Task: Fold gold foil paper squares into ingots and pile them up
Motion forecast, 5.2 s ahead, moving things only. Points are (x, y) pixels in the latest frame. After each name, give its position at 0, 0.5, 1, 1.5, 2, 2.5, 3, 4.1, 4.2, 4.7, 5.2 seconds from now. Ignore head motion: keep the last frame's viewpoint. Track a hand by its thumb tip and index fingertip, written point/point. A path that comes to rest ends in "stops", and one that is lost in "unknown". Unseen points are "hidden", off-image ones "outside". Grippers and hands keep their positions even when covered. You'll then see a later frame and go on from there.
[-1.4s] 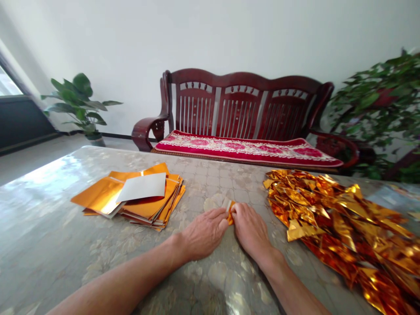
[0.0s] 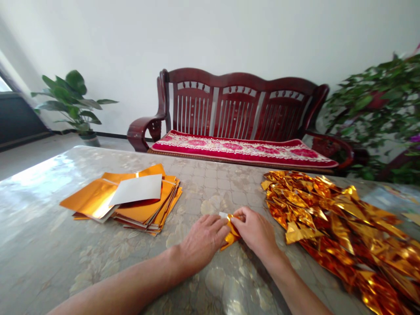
left hand: (227, 240)/(230, 234) (229, 240)/(230, 230) (227, 239)/(228, 229) (227, 239)/(227, 229) (225, 240)/(226, 230) (225, 240)/(225, 228) (225, 239)/(226, 220) (226, 240)/(226, 225) stops
right hand: (235, 217)/(235, 218) (235, 219)/(233, 221) (234, 222)/(229, 221) (232, 223)/(227, 222) (232, 224)/(229, 229) (229, 226)/(225, 224) (233, 225)/(224, 212) (243, 229)/(232, 234) (245, 230)/(232, 235) (249, 229)/(239, 236) (239, 227)/(235, 230)

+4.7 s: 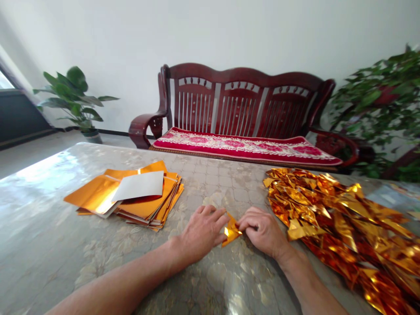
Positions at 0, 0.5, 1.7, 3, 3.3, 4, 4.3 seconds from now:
folded gold foil paper: (232, 230) (232, 229) (226, 224) (224, 219) stops
left hand: (226, 235)/(229, 222) (227, 235)/(231, 222) (218, 236)/(218, 236) (225, 238)/(229, 236) (225, 238)/(231, 234) (225, 239)/(230, 236) (225, 240)/(237, 229)
right hand: (250, 226)/(241, 233) (241, 224)/(237, 227) (237, 227)/(236, 227) (233, 224)/(235, 223) (236, 220)/(236, 222) (245, 213)/(240, 215) (244, 216)/(239, 219)

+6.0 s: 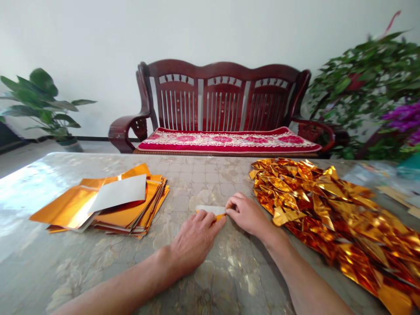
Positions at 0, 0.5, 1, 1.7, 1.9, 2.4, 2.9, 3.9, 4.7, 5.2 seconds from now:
folded gold foil paper: (214, 214) (213, 213) (213, 213) (212, 216) (211, 215) (212, 217) (214, 218) (212, 222) stops
left hand: (213, 233)/(225, 221) (212, 232)/(221, 223) (212, 235)/(220, 225) (212, 243)/(220, 231) (213, 239)/(219, 230) (213, 235)/(218, 232) (210, 224)/(215, 229) (204, 214)/(201, 220) (205, 215)/(203, 208) (204, 216)/(201, 219)
right hand: (231, 209)/(229, 212) (229, 208)/(229, 211) (228, 208)/(227, 210) (226, 205)/(223, 203) (222, 211)/(222, 208) (219, 213)/(221, 210) (220, 214)/(218, 211) (220, 217)/(215, 219) (222, 218)/(225, 220) (222, 218)/(221, 217)

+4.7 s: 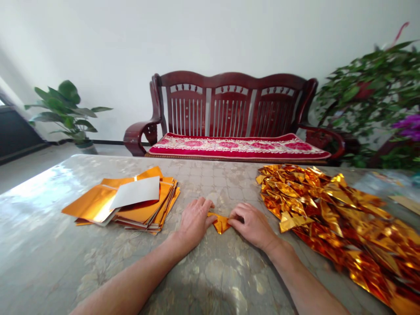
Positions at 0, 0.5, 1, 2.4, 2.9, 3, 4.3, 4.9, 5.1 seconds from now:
folded gold foil paper: (220, 223) (221, 226) (222, 219) (223, 215) (221, 218) (221, 219) (219, 214) (217, 212) (215, 212)
left hand: (214, 217)/(212, 210) (213, 218)/(210, 220) (218, 217)/(219, 218) (216, 213)/(217, 216) (216, 216)/(218, 219) (216, 217)/(218, 219) (217, 215)/(221, 216) (210, 212)/(214, 213) (214, 213)/(215, 211)
right hand: (230, 220)/(233, 222) (230, 220)/(230, 219) (228, 216)/(232, 221) (233, 213)/(231, 210) (227, 219)/(223, 218) (227, 218)/(224, 219) (229, 215)/(225, 215) (226, 212)/(223, 214) (226, 212)/(223, 214)

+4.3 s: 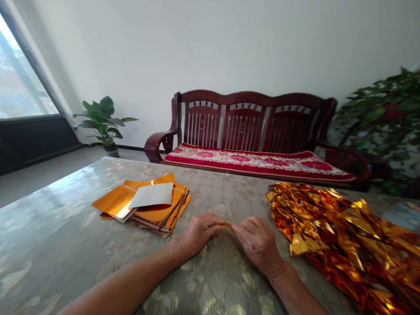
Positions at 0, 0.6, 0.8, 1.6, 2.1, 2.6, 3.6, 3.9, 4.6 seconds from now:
left hand: (224, 226)/(229, 228) (217, 223)/(222, 224) (221, 224)/(222, 223) (218, 221)/(221, 224) (221, 225)/(222, 228) (224, 225)/(228, 224) (220, 219)/(224, 214) (225, 222)/(231, 215) (226, 223)/(231, 218)
right hand: (236, 228)/(232, 227) (234, 225)/(231, 226) (234, 225)/(230, 226) (234, 223)/(230, 223) (228, 228)/(221, 221) (229, 225)/(225, 216) (230, 220)/(228, 223) (229, 219)/(227, 226) (229, 221)/(226, 226)

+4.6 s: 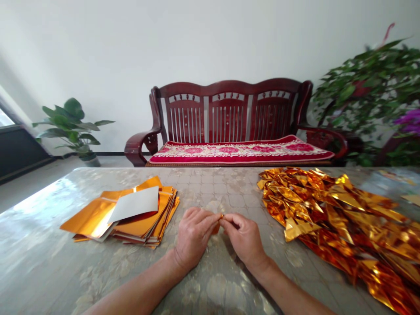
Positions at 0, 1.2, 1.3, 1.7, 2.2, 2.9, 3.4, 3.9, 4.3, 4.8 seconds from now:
folded gold foil paper: (218, 223) (219, 226) (218, 226) (218, 224) (219, 222) (219, 219) (217, 218) (213, 211) (211, 211) (213, 215)
left hand: (218, 221)/(222, 216) (216, 224)/(222, 220) (216, 224)/(221, 222) (216, 223)/(217, 225) (217, 221)/(218, 225) (220, 223)/(218, 220) (214, 223)/(213, 211) (210, 214)/(212, 212) (208, 214)/(208, 218) (206, 216)/(206, 205)
right hand: (221, 219)/(218, 224) (222, 221)/(220, 227) (223, 221)/(220, 229) (221, 220)/(221, 229) (222, 218)/(223, 221) (227, 212)/(227, 217) (231, 208)/(231, 211) (232, 209)/(232, 211) (232, 212)/(229, 213) (231, 215)/(228, 217)

